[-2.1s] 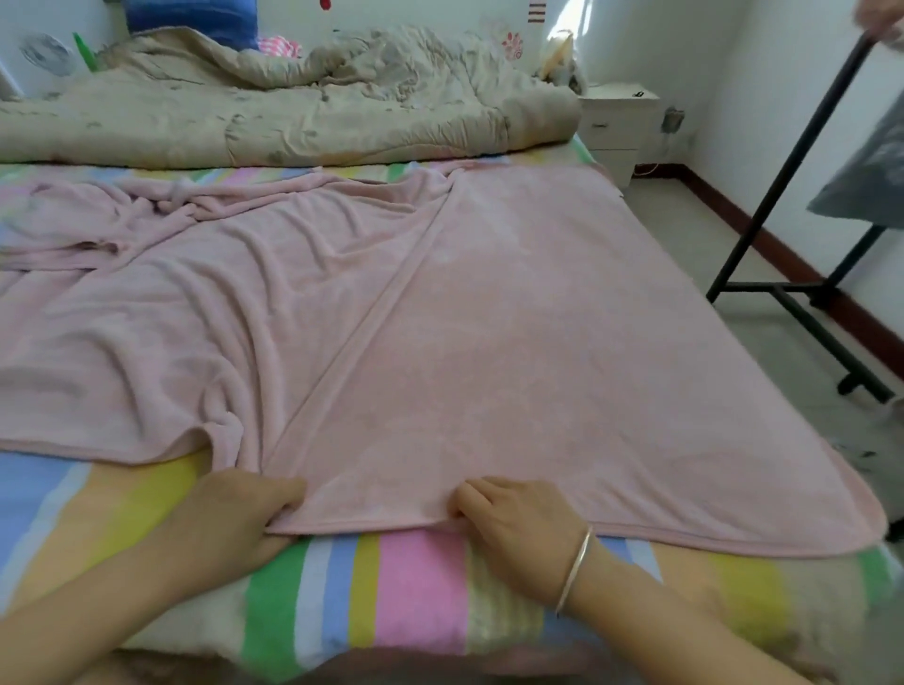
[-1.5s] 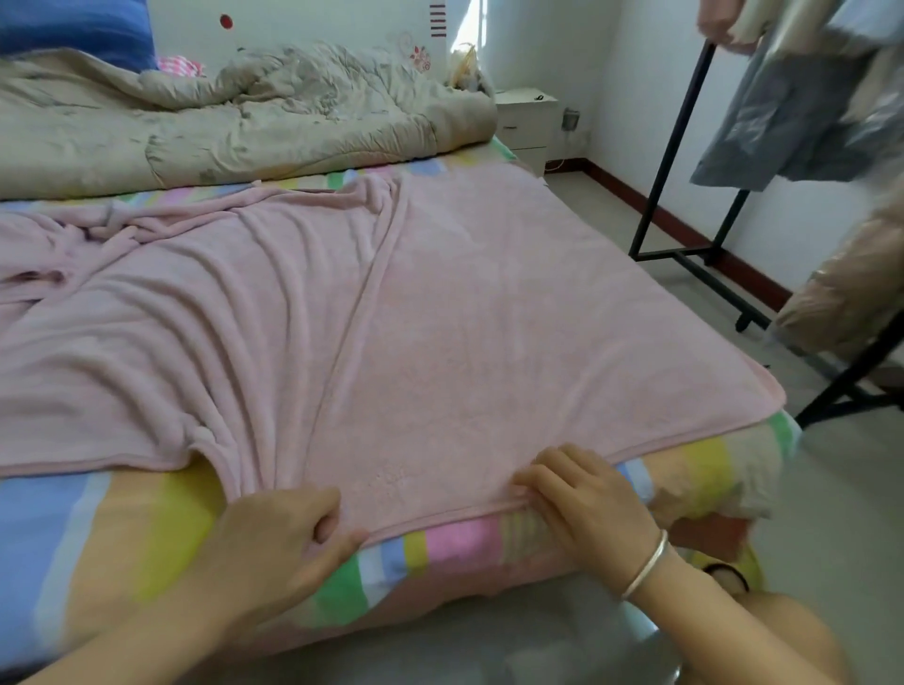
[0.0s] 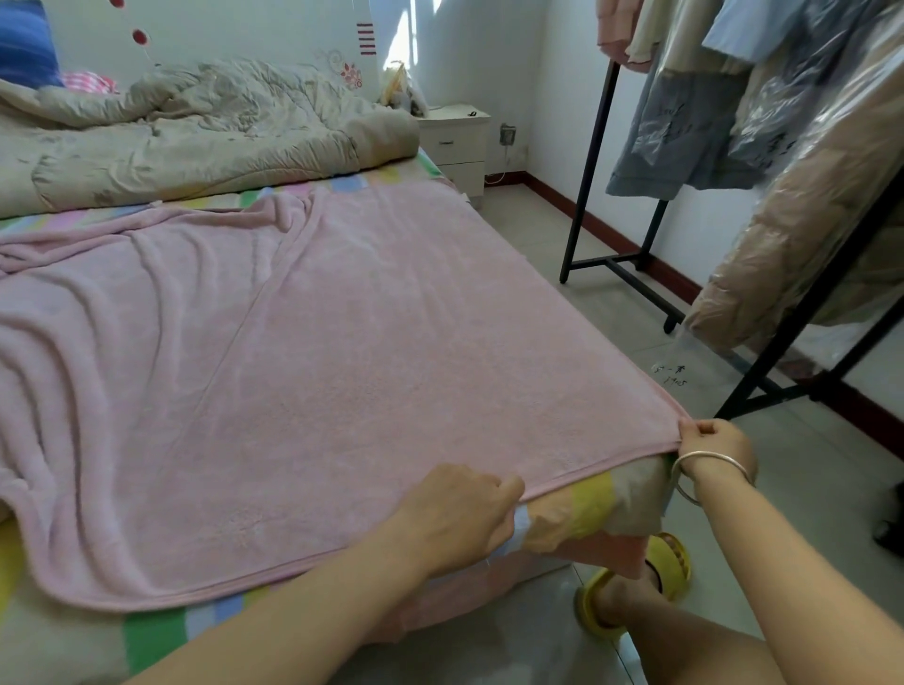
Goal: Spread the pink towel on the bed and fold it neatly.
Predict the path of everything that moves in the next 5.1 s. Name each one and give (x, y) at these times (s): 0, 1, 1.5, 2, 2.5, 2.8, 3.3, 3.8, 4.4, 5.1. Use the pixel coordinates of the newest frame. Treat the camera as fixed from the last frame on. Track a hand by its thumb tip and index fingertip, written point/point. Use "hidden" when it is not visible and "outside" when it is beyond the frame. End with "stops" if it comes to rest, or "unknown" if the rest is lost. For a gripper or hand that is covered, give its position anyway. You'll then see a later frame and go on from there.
pink towel: (268, 367) (210, 357) (65, 354) outside outside outside outside outside outside outside
left hand: (497, 511)/(482, 515) outside outside outside outside outside outside outside outside outside
right hand: (685, 420)/(684, 435) (21, 519)/(62, 476) outside outside outside outside outside outside outside outside

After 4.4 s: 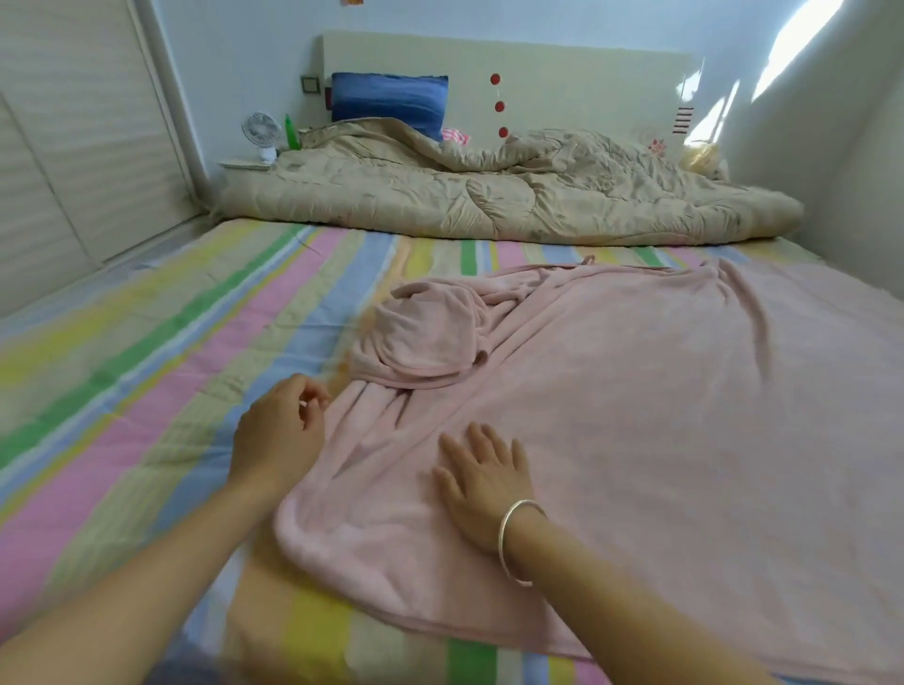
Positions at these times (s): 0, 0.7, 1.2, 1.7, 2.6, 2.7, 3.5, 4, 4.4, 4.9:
pink towel: (650, 424) (572, 351) (601, 355) (295, 321) (288, 314) (286, 318) (205, 365) (219, 378) (272, 380) (384, 398)
left hand: (308, 405)/(322, 403) (374, 342)/(383, 340) (436, 328)/(432, 318) (80, 272)/(39, 266) (31, 391)/(37, 430) (18, 409)/(39, 438) outside outside (141, 434)/(171, 400) (371, 617)/(369, 590)
right hand: (439, 460)/(444, 433) (467, 303)/(471, 314) (528, 354)/(547, 357) (271, 206)/(286, 204) (204, 469)/(217, 452) (202, 470)/(219, 447) (44, 563)/(25, 525) outside (181, 542)/(189, 504) (495, 612)/(502, 591)

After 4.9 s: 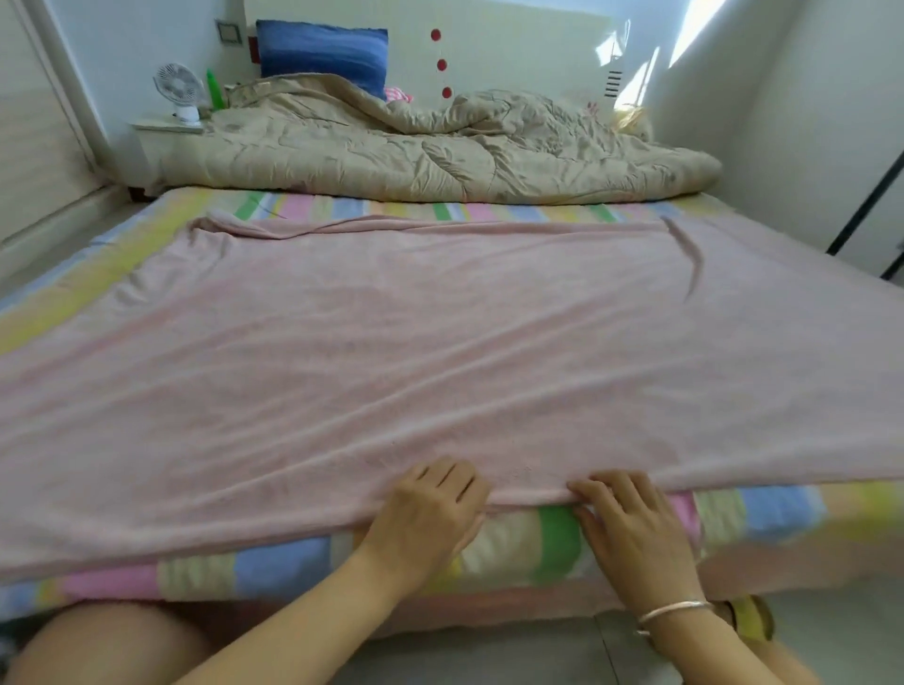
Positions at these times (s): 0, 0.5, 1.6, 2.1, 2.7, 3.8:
pink towel: (452, 346) (474, 360) (559, 365) (471, 356) (471, 356) (216, 268)
left hand: (476, 530)/(475, 507) (477, 569)/(484, 550) (672, 532)/(667, 527) (528, 407)/(533, 392) (205, 312)/(196, 303) (108, 243)/(114, 251)
right hand: (584, 506)/(581, 492) (635, 535)/(623, 511) (799, 532)/(795, 519) (631, 430)/(631, 404) (243, 313)/(269, 292) (210, 174)/(211, 171)

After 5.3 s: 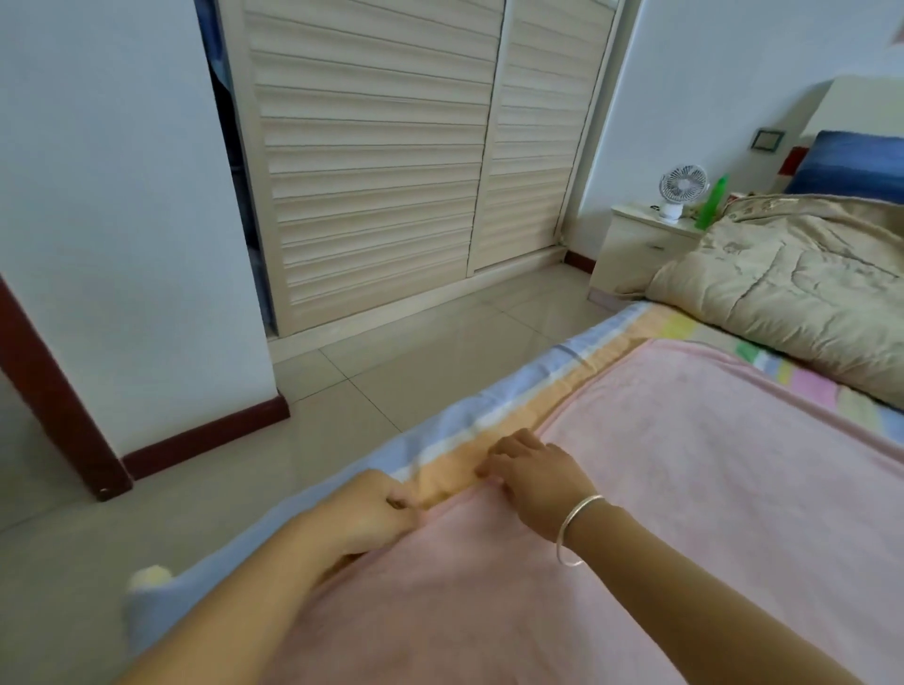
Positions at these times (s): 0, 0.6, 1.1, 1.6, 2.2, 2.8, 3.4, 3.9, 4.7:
pink towel: (720, 508) (810, 605) (810, 605) (810, 605) outside outside outside outside (798, 609)
left hand: (424, 516)/(426, 535) (472, 555)/(503, 530) outside outside outside outside outside outside outside
right hand: (508, 480)/(478, 473) (565, 553)/(566, 491) outside outside outside outside outside outside outside

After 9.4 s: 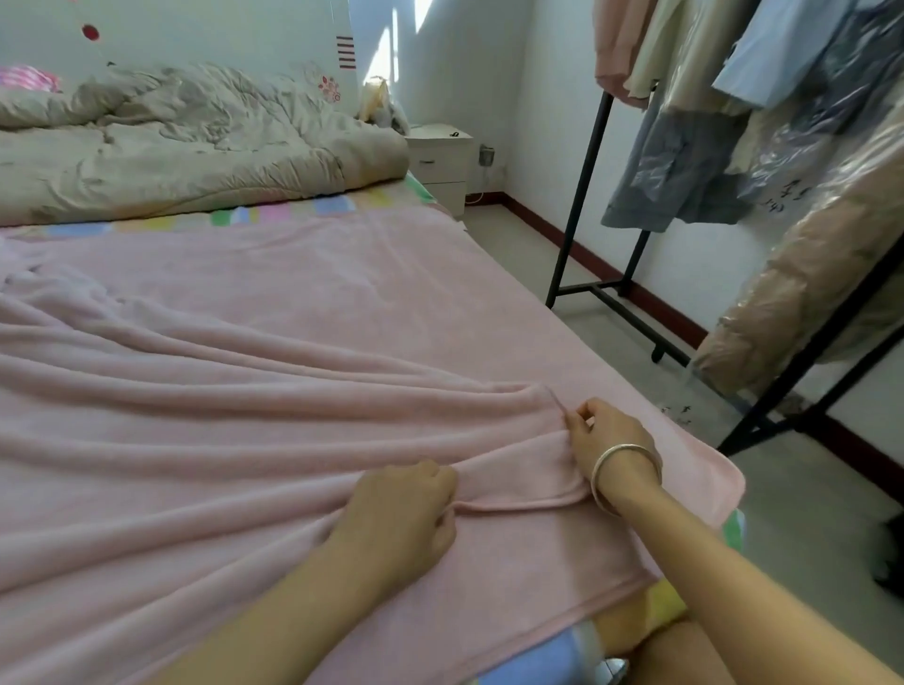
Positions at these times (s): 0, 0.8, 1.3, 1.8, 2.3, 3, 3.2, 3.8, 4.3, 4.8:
pink towel: (304, 410) (389, 396) (373, 397) (330, 452) (222, 465) (191, 499) (214, 490) (251, 465) (251, 465) (377, 375)
left hand: (449, 519)/(437, 510) (636, 535)/(636, 543) (632, 502)/(638, 533) (205, 565)/(206, 565) outside outside outside (264, 438)/(284, 419) (381, 338)/(393, 338) (343, 375)/(344, 386)
right hand: (573, 407)/(576, 427) (671, 424)/(681, 443) (677, 422)/(698, 442) (324, 585)/(313, 581) outside outside outside (510, 396)/(490, 403) (533, 339)/(527, 347) (394, 360)/(413, 383)

